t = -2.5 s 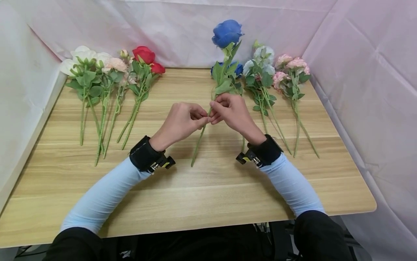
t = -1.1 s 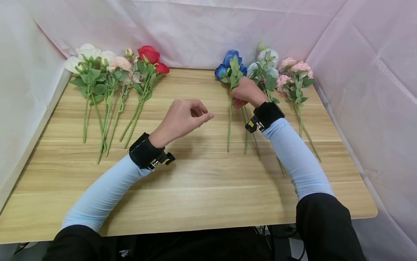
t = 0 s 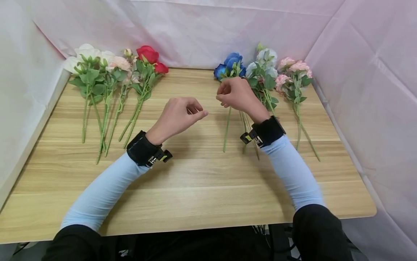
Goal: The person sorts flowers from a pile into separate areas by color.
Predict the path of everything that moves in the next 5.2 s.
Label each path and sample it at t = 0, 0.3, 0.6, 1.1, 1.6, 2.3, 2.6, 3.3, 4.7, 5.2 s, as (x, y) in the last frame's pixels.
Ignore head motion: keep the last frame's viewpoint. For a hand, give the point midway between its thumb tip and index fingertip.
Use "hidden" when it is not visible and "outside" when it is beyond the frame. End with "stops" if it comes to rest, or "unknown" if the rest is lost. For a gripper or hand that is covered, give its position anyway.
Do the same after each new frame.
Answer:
red rose: (140, 90) (140, 90) (140, 90) (140, 90) (140, 90) (137, 87) (132, 71) (156, 72) (205, 84) (209, 87)
left hand: (205, 112) (201, 108) (199, 107) (158, 85) (133, 106) (123, 101) (119, 93) (150, 93) (198, 113) (188, 110)
right hand: (217, 96) (216, 100) (215, 102) (217, 103) (216, 104) (216, 104) (216, 104) (216, 105) (198, 107) (203, 105)

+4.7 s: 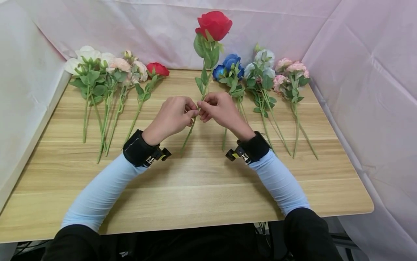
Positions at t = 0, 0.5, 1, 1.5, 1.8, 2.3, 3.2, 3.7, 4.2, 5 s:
red rose: (205, 83) (207, 86) (206, 94) (208, 95) stops
red rose: (142, 100) (142, 100) (142, 100) (142, 100) (142, 100) (142, 100) (142, 100) (142, 100) (145, 98) (143, 74)
left hand: (198, 112) (188, 109) (185, 109) (185, 107) (184, 108) (187, 110) (176, 105) (138, 105) (133, 105) (123, 91)
right hand: (197, 106) (202, 104) (208, 102) (213, 103) (212, 102) (207, 93) (212, 101) stops

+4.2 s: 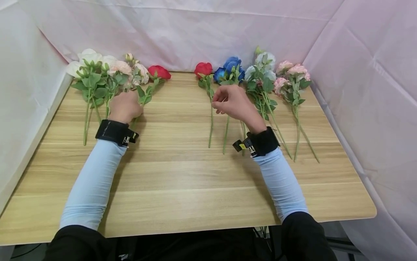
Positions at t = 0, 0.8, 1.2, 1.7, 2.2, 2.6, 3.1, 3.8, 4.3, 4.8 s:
red rose: (143, 103) (139, 81) (141, 80) (168, 84) (197, 95) (200, 95) (203, 95) (203, 90) (201, 94) (203, 95)
left hand: (133, 107) (124, 94) (134, 94) (165, 97) (193, 111) (197, 113) (197, 110) (190, 105) stops
right hand: (212, 104) (213, 103) (214, 103) (206, 103) (196, 100) (197, 102) (200, 100) (203, 93) (204, 98) (207, 93)

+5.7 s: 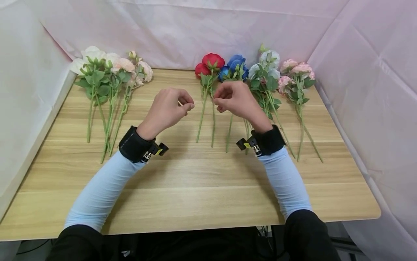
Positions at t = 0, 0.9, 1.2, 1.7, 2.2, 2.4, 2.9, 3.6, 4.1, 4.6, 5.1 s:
peach flower sprig with leaves: (114, 97) (114, 97) (114, 97) (114, 97) (113, 92) (111, 89) (102, 81) (102, 70) (122, 72) (171, 84) (198, 97)
left hand: (192, 105) (113, 95) (108, 107) (111, 111) (106, 107) (98, 102) (87, 92) (84, 86) (117, 81) (164, 95) (192, 107)
right hand: (214, 99) (215, 100) (214, 101) (213, 102) (214, 102) (214, 102) (213, 102) (213, 103) (212, 104) (204, 104) (197, 97)

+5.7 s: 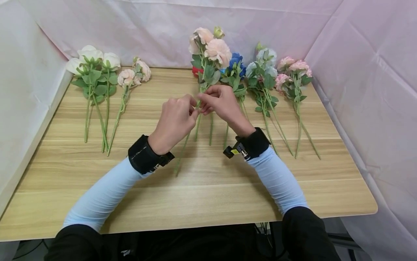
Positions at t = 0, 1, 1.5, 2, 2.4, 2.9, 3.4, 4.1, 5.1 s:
peach flower sprig with leaves: (200, 98) (192, 90) (177, 92) (178, 98) (179, 99) stops
peach flower sprig: (124, 99) (124, 99) (124, 99) (124, 99) (124, 99) (124, 99) (124, 99) (124, 99) (123, 88)
left hand: (198, 109) (170, 84) (137, 76) (135, 77) (138, 78) (149, 83) (170, 94) (118, 106) (123, 100)
right hand: (198, 96) (190, 89) (179, 90) (181, 95) (182, 95) (188, 93) (208, 95) stops

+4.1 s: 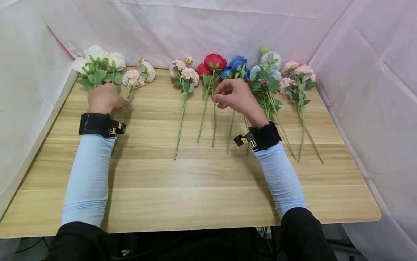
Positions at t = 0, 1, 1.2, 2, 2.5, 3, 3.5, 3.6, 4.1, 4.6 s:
peach flower sprig: (128, 98) (128, 89) (135, 82) (177, 83) (197, 90) (201, 93) (196, 94) (188, 91) (174, 90) (174, 92)
left hand: (123, 105) (127, 100) (134, 90) (176, 98) (195, 107) (200, 108) (180, 89) (173, 84) (146, 68) (144, 66)
right hand: (214, 96) (215, 96) (215, 96) (202, 95) (193, 97) (197, 100) (192, 95) (187, 92) (172, 88) (173, 89)

